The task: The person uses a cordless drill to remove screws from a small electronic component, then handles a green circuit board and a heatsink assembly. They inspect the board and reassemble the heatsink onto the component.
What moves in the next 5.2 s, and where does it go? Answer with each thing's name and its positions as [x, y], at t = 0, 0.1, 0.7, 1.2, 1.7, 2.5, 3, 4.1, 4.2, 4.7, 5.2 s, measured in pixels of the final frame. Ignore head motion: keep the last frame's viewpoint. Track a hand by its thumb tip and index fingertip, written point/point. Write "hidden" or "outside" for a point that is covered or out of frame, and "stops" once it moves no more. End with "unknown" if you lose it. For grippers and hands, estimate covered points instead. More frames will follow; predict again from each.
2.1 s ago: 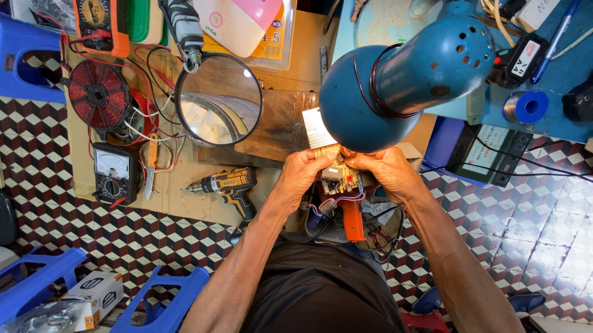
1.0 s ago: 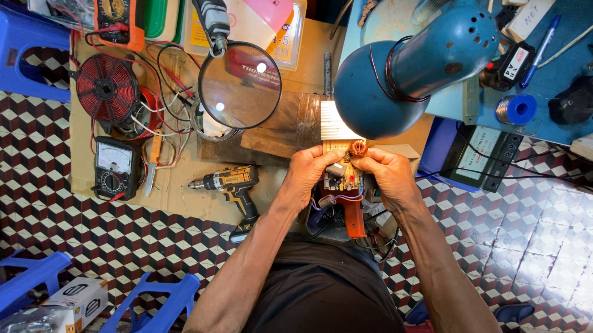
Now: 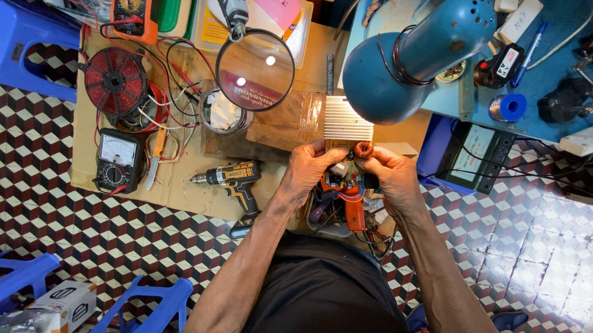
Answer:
circuit board with silver heatsink: [348, 148] [348, 150] [348, 152] [348, 150] [344, 152] [340, 154] [333, 157] [336, 157] [335, 157] [331, 157] [329, 156]
left hand: [342, 150]/[346, 146] [343, 153]/[347, 148] [341, 159]/[345, 155] [343, 157]/[345, 157] [340, 160]/[344, 154] [337, 161]/[341, 158] [332, 161]/[336, 160] stops
right hand: [362, 160]/[355, 150] [363, 162]/[356, 152] [364, 165]/[357, 156] [363, 165]/[357, 156] [361, 167]/[354, 156] [357, 167]/[350, 158] [347, 167]/[344, 168] [351, 166]/[343, 160] [350, 166]/[343, 160] [346, 167]/[339, 162] [348, 161]/[342, 162]

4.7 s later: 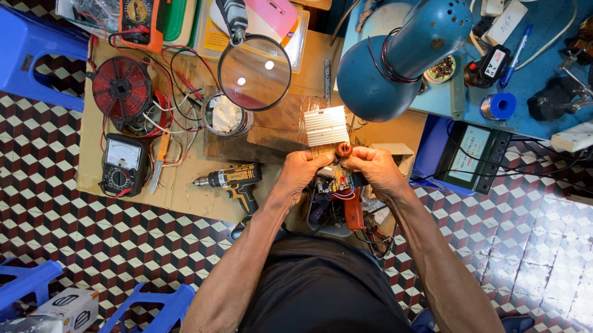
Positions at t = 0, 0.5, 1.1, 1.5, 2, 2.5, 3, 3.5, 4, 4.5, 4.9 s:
blue pen: [516, 56] [516, 56] [516, 56] [516, 56] [516, 56] [516, 56] [516, 56] [516, 56] [516, 56] [520, 59] [547, 115]
left hand: [332, 155]/[334, 160] [330, 155]/[335, 159] [330, 151]/[336, 150] [331, 150]/[337, 149] [334, 148]/[340, 147] [336, 146]/[342, 146] [337, 149]/[342, 153] [336, 148]/[343, 145] [333, 145]/[339, 143] [336, 155]/[342, 150] [328, 144]/[335, 139]
right hand: [345, 162]/[338, 158] [348, 156]/[342, 158] [347, 152]/[349, 140] [345, 150]/[347, 128] [354, 142]/[354, 133] [360, 142]/[359, 129] [363, 145]/[360, 131] [416, 134]/[415, 126] [554, 58]/[543, 61] [518, 62]/[528, 63] [548, 131]/[535, 134]

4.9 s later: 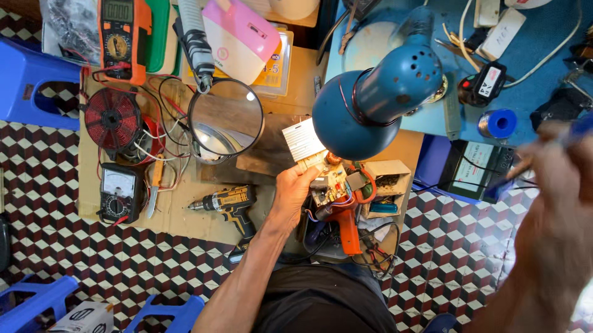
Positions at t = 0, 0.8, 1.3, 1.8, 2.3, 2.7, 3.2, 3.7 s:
circuit board with silver heatsink: [319, 165] [323, 155] [321, 153] [297, 160] [264, 179] [233, 187] [234, 176] [256, 167]
left hand: [318, 168]/[325, 161] [322, 160]/[330, 158] [321, 157]/[328, 152] [298, 166]/[309, 160] [263, 183]/[270, 182] [233, 193]/[242, 188] [237, 180]/[243, 179] [258, 174]/[264, 169]
right hand: [543, 174]/[530, 174] [408, 231]/[400, 227] [396, 219]/[387, 214] [515, 160]/[501, 155] [406, 181]/[400, 178] [389, 191]/[385, 189] [335, 260]/[331, 271] [376, 251]/[377, 248]

